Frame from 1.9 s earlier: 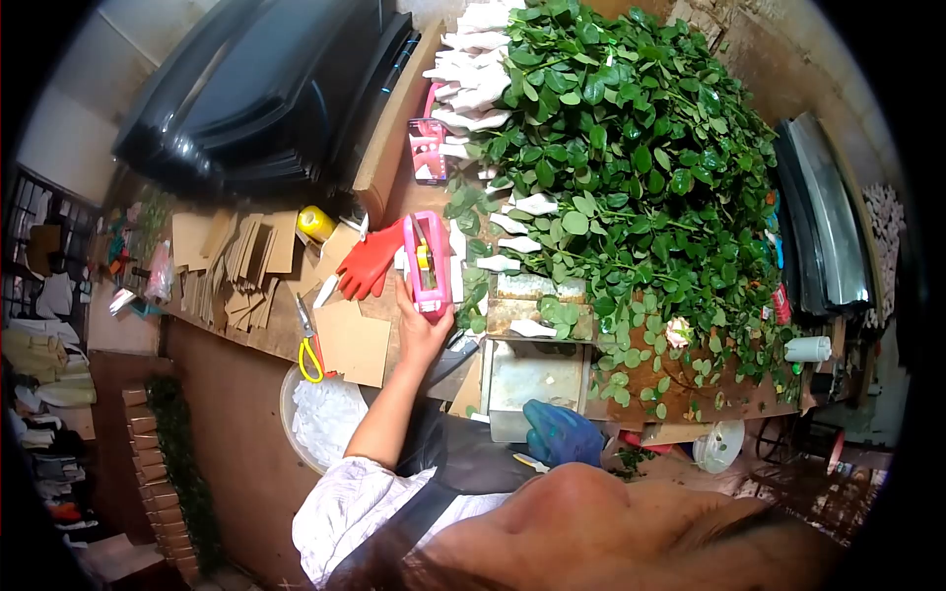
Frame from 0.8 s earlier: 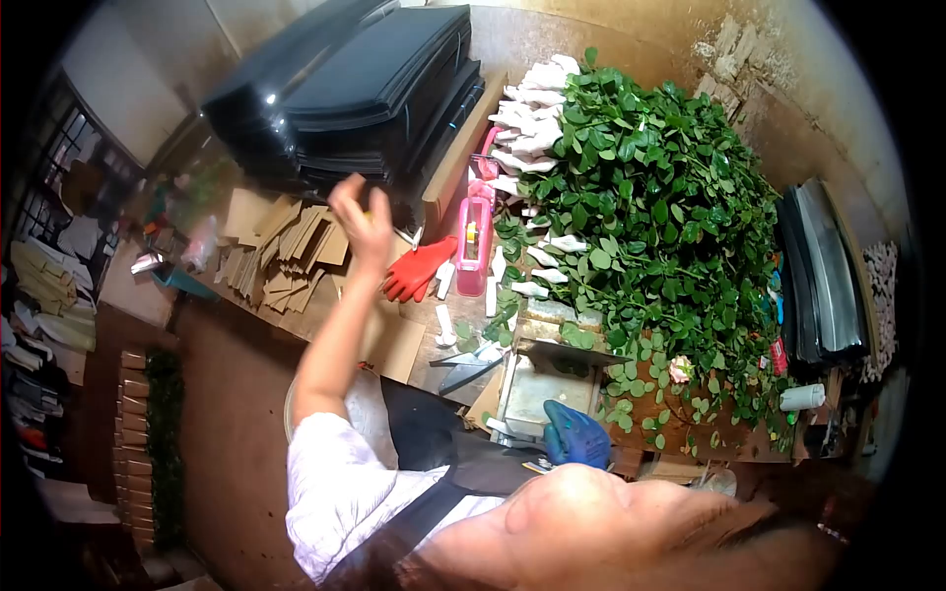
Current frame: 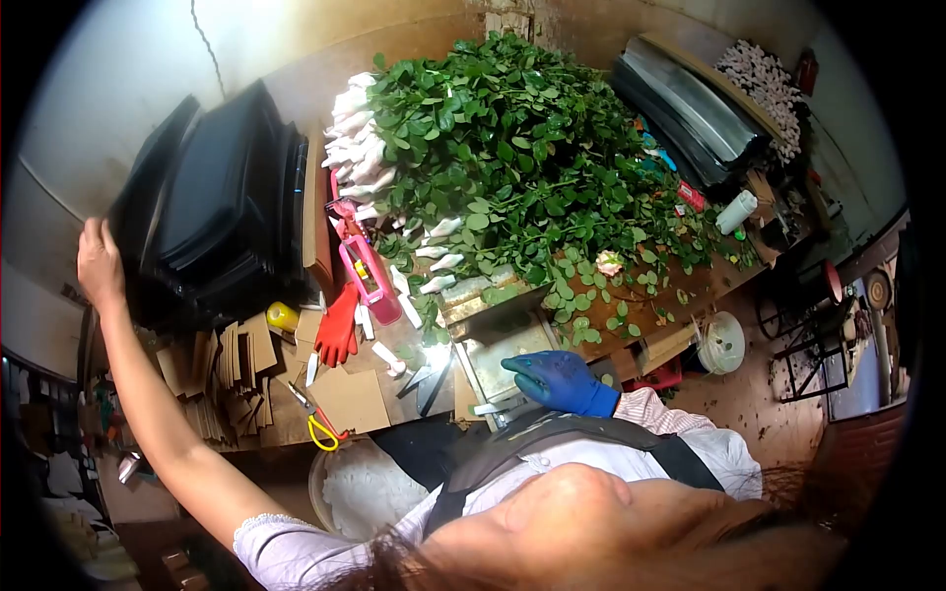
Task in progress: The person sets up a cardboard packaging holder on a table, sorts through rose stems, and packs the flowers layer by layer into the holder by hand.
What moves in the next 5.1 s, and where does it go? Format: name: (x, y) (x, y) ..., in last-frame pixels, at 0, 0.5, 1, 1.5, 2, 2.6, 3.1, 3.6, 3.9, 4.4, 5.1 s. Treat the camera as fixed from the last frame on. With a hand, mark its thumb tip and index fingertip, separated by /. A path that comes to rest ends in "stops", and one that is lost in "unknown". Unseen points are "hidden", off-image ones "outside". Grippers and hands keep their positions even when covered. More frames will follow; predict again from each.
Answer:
black corrugated wrapping sheet: (148, 177) (467, 251) (497, 246) (513, 346) (527, 346) (520, 325) (509, 345) (509, 347) (515, 345) (508, 317) (508, 317)
clear plastic sheet: hidden (535, 236) (723, 234) (685, 99) stops
yellow and orange scissors: (318, 423) (318, 423) (318, 423) (318, 423) (318, 423) (318, 423) (310, 408) (325, 416) (319, 425) (418, 360) (511, 109)
left hand: (109, 219)/(104, 222) (564, 338)/(559, 345) (479, 300)/(493, 329) (479, 385)/(466, 393) (512, 379)/(504, 338) (506, 375)/(503, 338) (323, 412)/(309, 417) (329, 406)/(309, 414) (318, 416)/(307, 420) (438, 365)/(399, 331) (424, 140)/(406, 102)
right hand: (520, 383)/(506, 365) (608, 292)/(592, 243) (728, 258)/(718, 218) (522, 314)/(516, 302) (503, 328)/(484, 307) (516, 409)/(493, 381) (513, 368)/(493, 344) (514, 373)/(495, 352) (532, 356)/(512, 336) (461, 375)/(433, 357) (516, 123)/(528, 107)

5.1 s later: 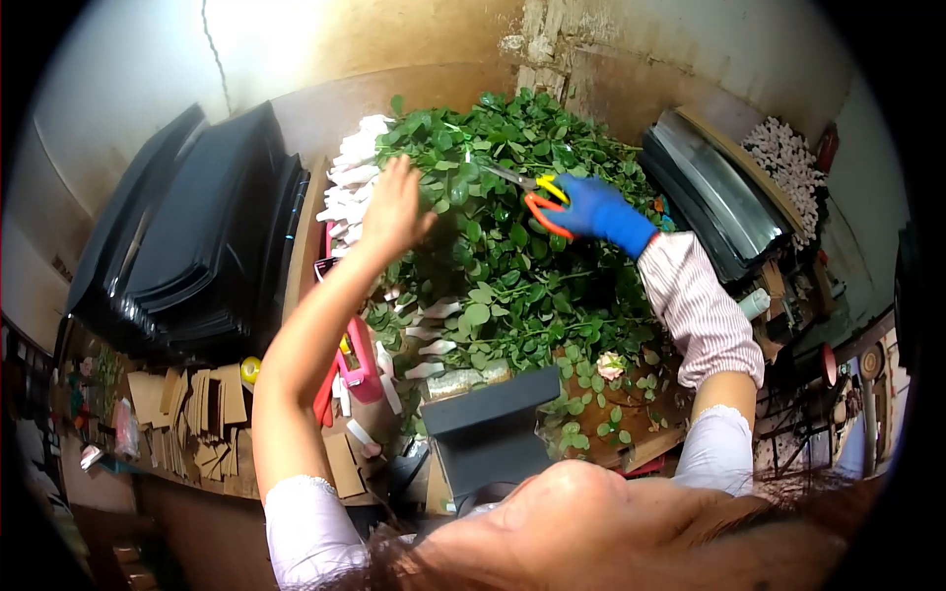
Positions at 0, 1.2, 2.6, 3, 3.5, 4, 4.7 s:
black corrugated wrapping sheet: (492, 436) (492, 436) (492, 436) (492, 436) (492, 436) (509, 463) (507, 462)
yellow and orange scissors: (537, 195) (517, 110) (415, 488) (297, 478) (292, 442) stops
brown cardboard piece: (343, 464) (343, 464) (343, 464) (343, 464) (343, 464) (343, 464) (341, 443)
left hand: (431, 217)/(416, 168) (411, 201)/(410, 175) (435, 490)/(432, 459) (293, 473)/(297, 475) (307, 451)/(297, 443) (489, 478)/(492, 443) (356, 464)/(316, 453)
right hand: (539, 214)/(555, 193) (528, 107)/(530, 105) (517, 520)/(502, 494) (582, 413)/(584, 403) (608, 373)/(606, 362) (591, 333)/(579, 310) (598, 357)/(600, 324)

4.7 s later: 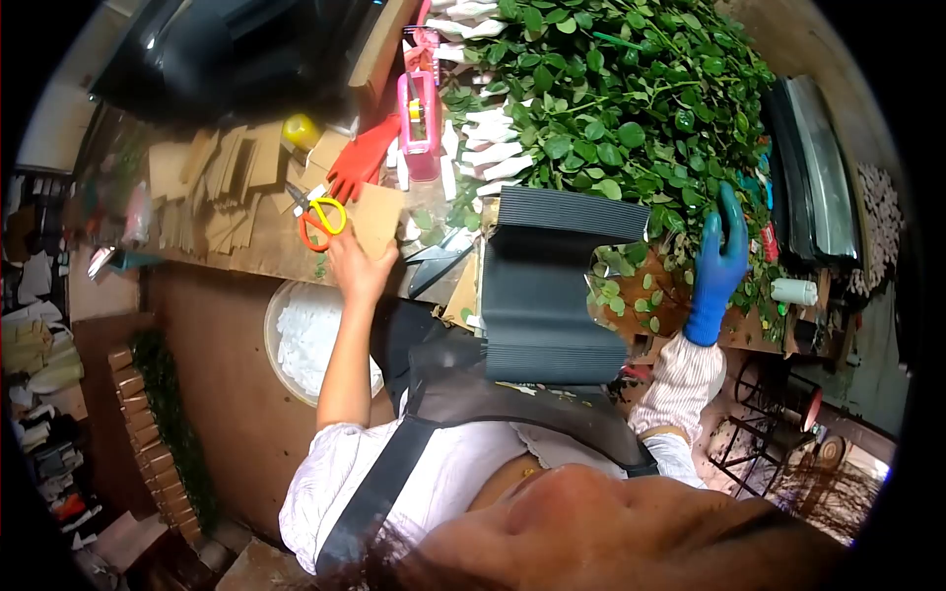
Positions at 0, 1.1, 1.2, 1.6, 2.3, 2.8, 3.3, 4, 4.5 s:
brown cardboard piece: (375, 220) (523, 277) (524, 285) (534, 279) stops
left hand: (389, 243)/(346, 223) (503, 283)/(514, 272) (509, 296)/(513, 274) (503, 309)/(519, 275) stops
right hand: (695, 222)/(709, 192) (521, 281)/(538, 284) (526, 287)/(545, 285) (545, 346)/(542, 327) (647, 181)/(643, 164) (721, 171)/(710, 143) (683, 161)/(677, 152) (705, 132)/(705, 116) (637, 215)/(635, 205)

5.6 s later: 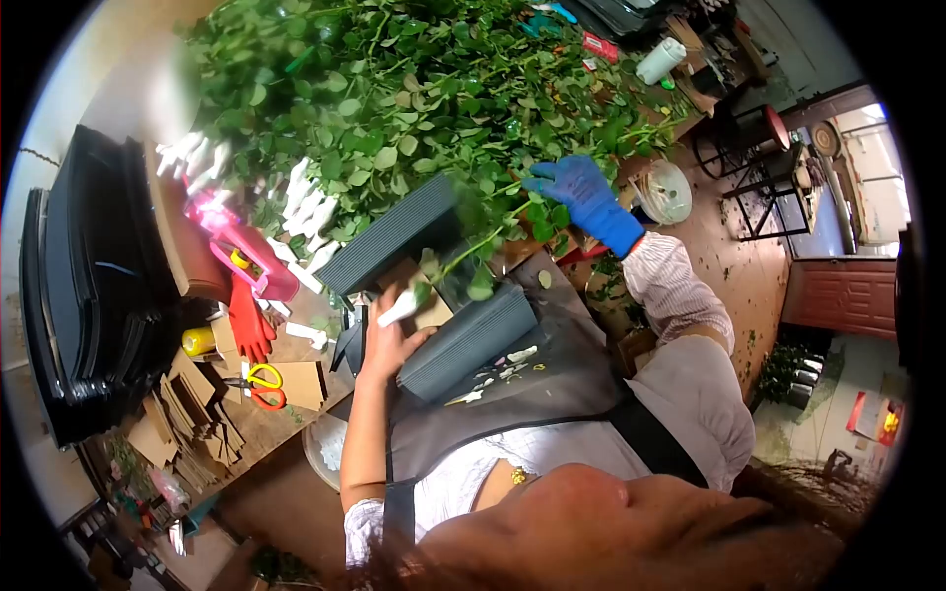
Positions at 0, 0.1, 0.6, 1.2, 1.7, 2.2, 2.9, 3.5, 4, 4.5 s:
long-stemmed rose: (495, 239) (501, 254) (501, 270) (501, 270) (501, 270) (501, 270) hidden hidden hidden hidden
long-stemmed rose: hidden hidden hidden (425, 29) (409, 108) hidden hidden hidden hidden hidden
long-stemmed rose: hidden hidden hidden hidden hidden (411, 150) (488, 264) hidden hidden hidden
long-stemmed rose: hidden hidden hidden hidden hidden hidden hidden (470, 229) (484, 251) (484, 251)
left hand: (431, 332)/(404, 288) (432, 329)/(405, 287) (432, 331)/(429, 310) (431, 331)/(429, 313) (433, 329)/(430, 311) (432, 331)/(421, 303) (433, 331)/(425, 305) (420, 315)/(408, 288) stops
right hand: (550, 185)/(522, 178) (548, 201)/(526, 191) (529, 186)/(521, 177) (517, 12)/outside (465, 121)/(450, 111) (539, 134)/(530, 107) (522, 170)/(513, 161) (556, 169)/(530, 163) (502, 172)/(486, 161) (491, 176)/(486, 170)

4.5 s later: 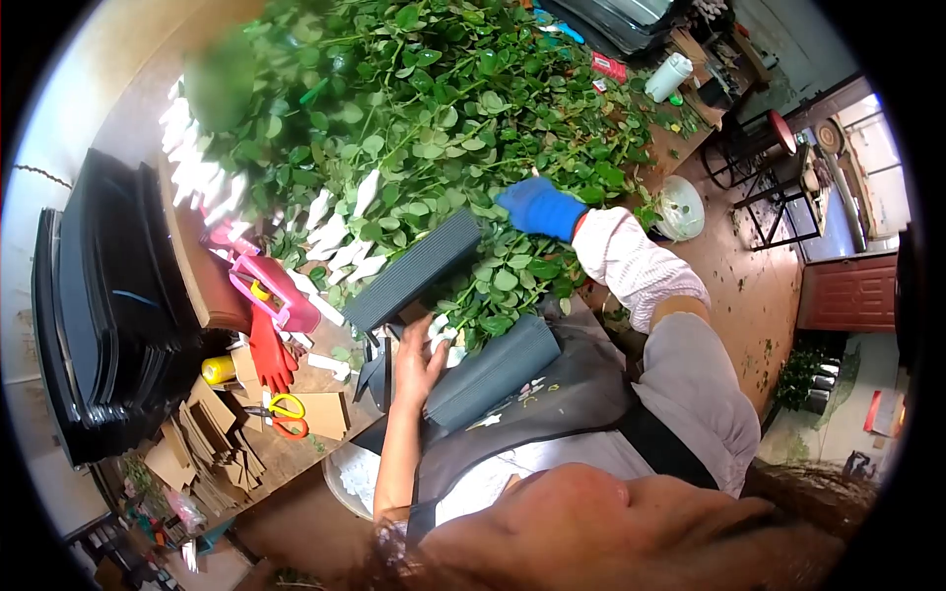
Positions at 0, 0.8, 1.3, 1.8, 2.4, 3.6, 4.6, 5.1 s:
long-stemmed rose: (451, 199) (406, 231) (498, 267) (503, 281) hidden hidden hidden hidden
long-stemmed rose: hidden hidden hidden hidden (462, 187) (440, 115) hidden hidden
long-stemmed rose: hidden hidden hidden hidden hidden hidden (395, 154) (422, 143)
left hand: (446, 344)/(430, 317) (437, 334)/(428, 326) (435, 330)/(402, 313) (438, 331)/(421, 313) (436, 331)/(420, 314) (436, 330)/(420, 311) (438, 330)/(419, 311) (437, 329)/(412, 311)
right hand: (510, 206)/(504, 200) (519, 151)/(480, 145) (549, 236)/(534, 228) (459, 148)/(446, 126) (486, 171)/(475, 168) (496, 81)/(479, 69) (427, 138)/(411, 134) (531, 114)/(502, 101)

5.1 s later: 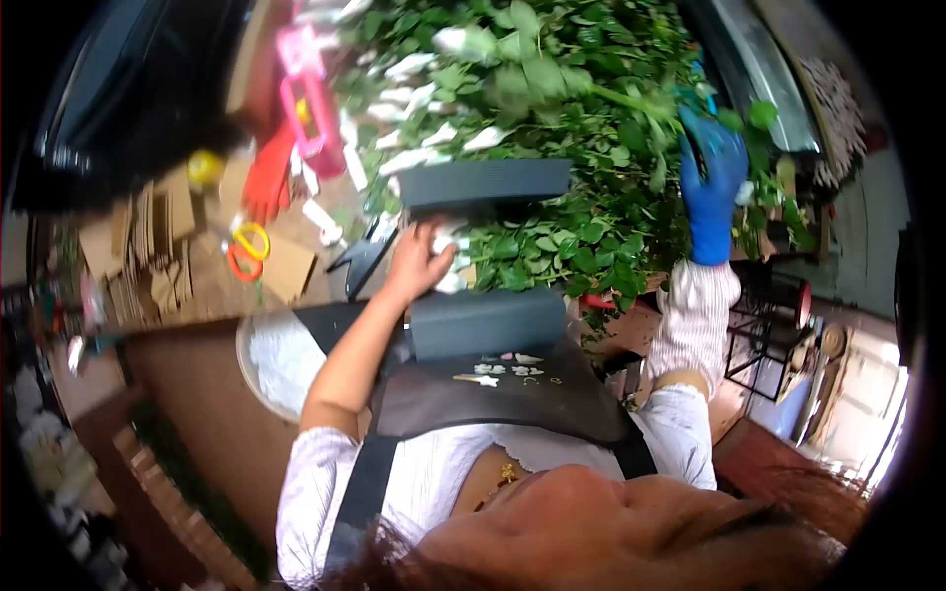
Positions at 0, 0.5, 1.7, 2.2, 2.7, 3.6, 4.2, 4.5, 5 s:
long-stemmed rose: (584, 86) (531, 226) hidden hidden hidden hidden hidden hidden hidden
white foam net sleeves: hidden (451, 259) (451, 259) (435, 241) (434, 262) (328, 302) hidden hidden hidden
left hand: (454, 249)/(440, 219) (453, 247)/(438, 228) (409, 229)/(402, 231) (411, 239)/(407, 245) (411, 256)/(407, 259) (318, 310)/(317, 316) (446, 288)/(417, 230) (446, 287)/(421, 232) (446, 263)/(416, 226)
right hand: (685, 138)/(677, 112) (578, 235)/(571, 205) (482, 229)/(496, 218) (480, 244)/(498, 227) (482, 258)/(493, 228) (478, 279)/(477, 275) (473, 276)/(476, 263) (459, 271)/(463, 254) (462, 256)/(467, 242)

